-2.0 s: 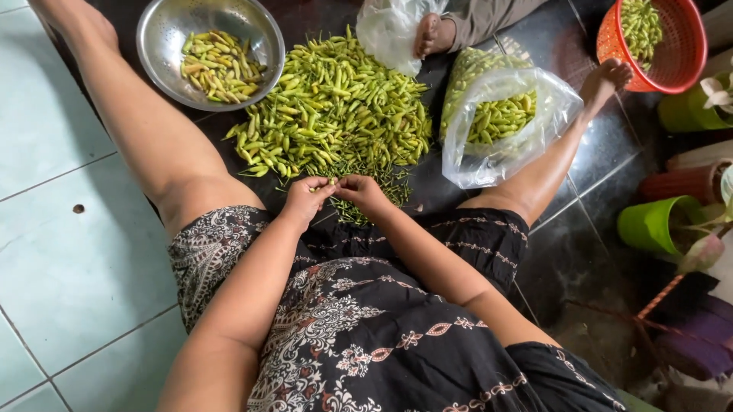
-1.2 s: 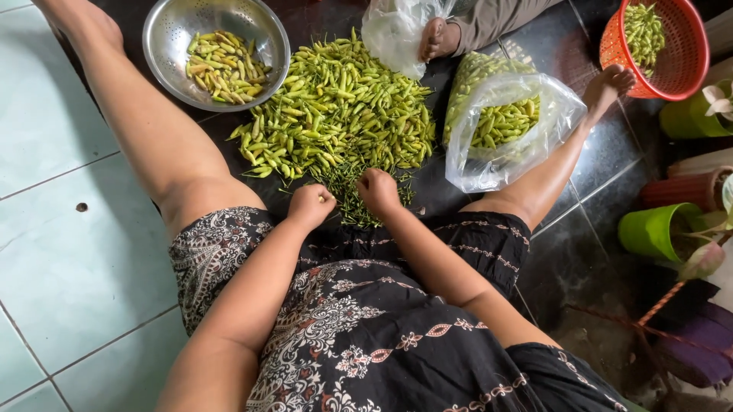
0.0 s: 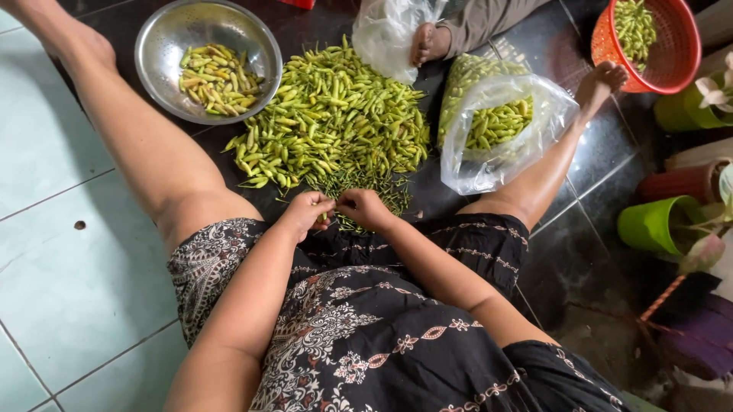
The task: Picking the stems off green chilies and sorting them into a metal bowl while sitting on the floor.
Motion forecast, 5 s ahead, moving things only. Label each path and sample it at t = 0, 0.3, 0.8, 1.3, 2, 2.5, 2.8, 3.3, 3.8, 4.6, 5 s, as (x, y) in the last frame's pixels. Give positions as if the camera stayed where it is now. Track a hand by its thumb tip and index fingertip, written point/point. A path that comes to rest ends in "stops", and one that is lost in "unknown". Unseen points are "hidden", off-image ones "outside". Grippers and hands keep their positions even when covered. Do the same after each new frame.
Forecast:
handful of green chilies: (322, 216) (323, 217) (318, 209) (314, 205) (320, 212) (303, 196) (302, 197) (301, 190) (319, 210) (315, 207) (286, 194)
left hand: (335, 201)/(333, 202) (335, 203)/(333, 205) (326, 196)/(326, 198) (318, 193)/(319, 190) (334, 197)/(329, 198) (304, 181)/(308, 181) (301, 179)/(304, 183) (315, 180)/(310, 176) (329, 193)/(326, 194) (321, 190)/(318, 195) (282, 181)/(279, 179)
right hand: (338, 207)/(340, 209) (340, 207)/(344, 210) (357, 196)/(364, 192) (332, 146)/(332, 144) (339, 196)/(342, 199) (343, 187)/(343, 175) (316, 158)/(319, 151) (323, 182)/(325, 181) (336, 199)/(337, 198) (351, 185)/(358, 192) (306, 172)/(305, 171)

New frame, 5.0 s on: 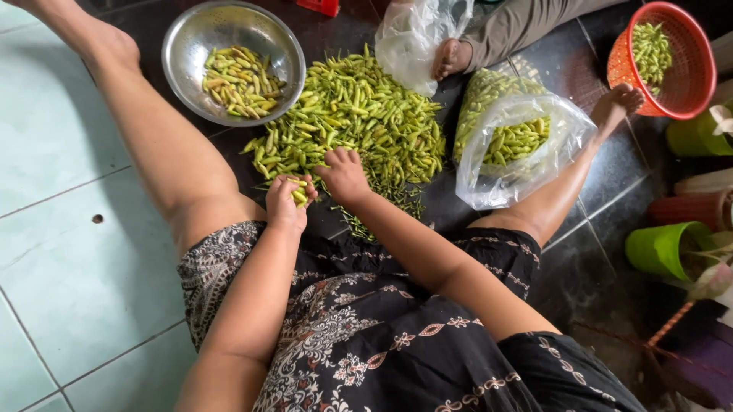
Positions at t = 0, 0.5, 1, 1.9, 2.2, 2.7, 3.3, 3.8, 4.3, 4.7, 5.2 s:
handful of green chilies: (299, 192) (301, 196) (307, 211) (306, 219) (305, 223) (299, 190) (319, 197) (324, 215) (330, 220) (330, 210) (326, 204)
left hand: (296, 180)/(292, 177) (301, 175)/(301, 176) (312, 188)/(310, 190) (337, 219)/(336, 226) (313, 202)/(311, 214) (301, 170)/(303, 168) (331, 180)/(330, 181) (343, 201)/(339, 204) (349, 207)/(342, 212) (339, 196)/(340, 199) (325, 187)/(333, 194)
right hand: (320, 172)/(319, 171) (316, 163)/(317, 162) (326, 179)/(332, 175) (351, 226)/(354, 229) (366, 202)/(367, 200) (326, 165)/(328, 163) (332, 174)/(337, 171) (346, 194)/(349, 198) (350, 197)/(355, 201) (371, 200)/(372, 194) (310, 131)/(311, 122)

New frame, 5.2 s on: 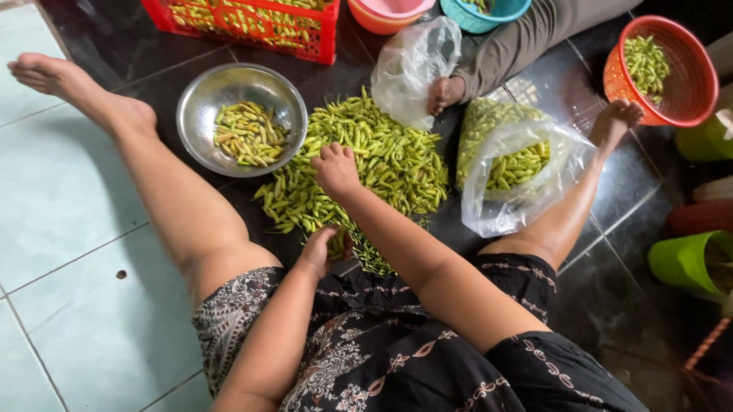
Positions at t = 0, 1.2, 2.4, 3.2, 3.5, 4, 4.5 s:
handful of green chilies: (339, 241) (340, 248) (338, 247) (346, 255) (345, 258) (335, 241) (406, 248)
left hand: (337, 226)/(345, 232) (352, 232)/(352, 232) (349, 233)/(346, 235) (362, 246)/(359, 245) (361, 251)/(358, 251) (334, 223)/(347, 228) (420, 232)/(422, 233)
right hand: (318, 174)/(317, 165) (369, 236)/(373, 242) (378, 240)/(383, 241) (370, 238)/(373, 243) (368, 245)/(374, 250) (390, 245)/(391, 240) (387, 260)/(389, 260)

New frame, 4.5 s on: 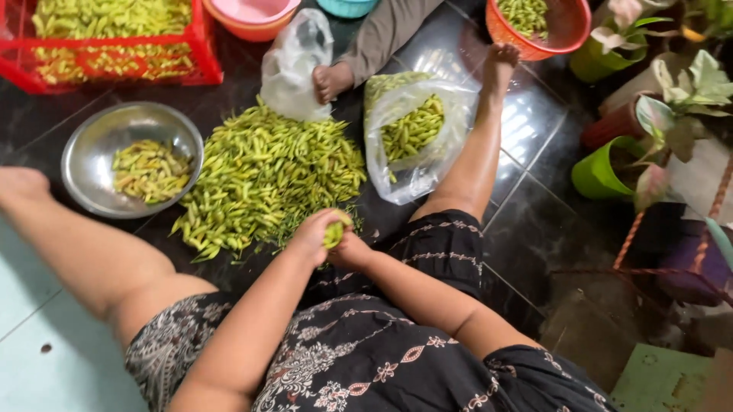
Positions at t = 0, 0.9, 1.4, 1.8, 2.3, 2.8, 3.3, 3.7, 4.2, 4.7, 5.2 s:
handful of green chilies: hidden hidden hidden hidden hidden (279, 224) (282, 227) (244, 221) (247, 232) hidden hidden
left hand: (342, 214)/(345, 215) (214, 220)/(230, 216) (244, 230)/(249, 229) (268, 225)/(270, 230) (262, 219)/(270, 225) (280, 223)/(280, 220) (288, 230)/(285, 221) (240, 219)/(240, 214) (243, 215)/(245, 216) (290, 231)/(288, 228) (273, 227)/(274, 228)
right hand: (327, 252)/(329, 251) (325, 226)/(326, 220) (306, 188)/(306, 183) (244, 196)/(238, 193) (258, 188)/(255, 182) (282, 223)/(283, 219) (292, 224)/(294, 225) (296, 225)/(293, 217) (261, 192)/(264, 193) (289, 226)/(294, 231) (309, 220)/(311, 213)

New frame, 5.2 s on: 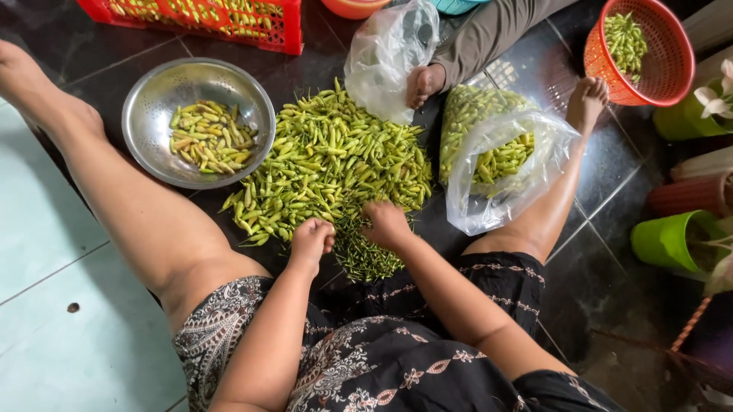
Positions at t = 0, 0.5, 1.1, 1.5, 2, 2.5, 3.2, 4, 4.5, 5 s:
green chili: hidden hidden hidden hidden hidden (366, 222) (349, 232) hidden hidden hidden
left hand: (332, 227)/(332, 229) (331, 226)/(330, 226) (354, 238)/(350, 243) (352, 235)/(348, 242) (343, 229)/(346, 236) (355, 233)/(353, 233) (351, 236)/(347, 240) (344, 230)/(348, 236) (353, 235)/(353, 235) (362, 245)/(357, 242)
right hand: (366, 228)/(369, 221) (334, 150)/(338, 146) (352, 231)/(361, 235) (366, 214)/(371, 218) (395, 171)/(392, 166) (370, 219)/(370, 212) (354, 223)/(362, 232) (392, 171)/(398, 176) (401, 188)/(399, 173) (357, 231)/(360, 227)

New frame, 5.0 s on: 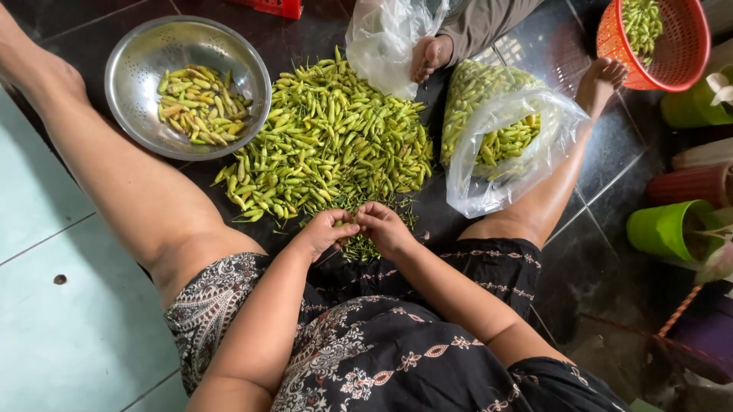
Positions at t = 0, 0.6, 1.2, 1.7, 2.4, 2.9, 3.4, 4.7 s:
green chili: hidden hidden (392, 163) (375, 166) (351, 226) (349, 222) hidden hidden
left hand: (361, 228)/(355, 225) (355, 224)/(351, 229) (348, 219)/(352, 219) (344, 219)/(345, 211) (354, 225)/(351, 225) (356, 225)/(350, 227) (344, 212)/(346, 217) (343, 209)/(340, 213)
right hand: (356, 214)/(360, 210) (353, 214)/(360, 222) (384, 162)/(389, 157) (382, 172)/(385, 177) (356, 214)/(358, 217) (357, 213)/(359, 217) (362, 192)/(361, 187) (340, 205)/(344, 205)

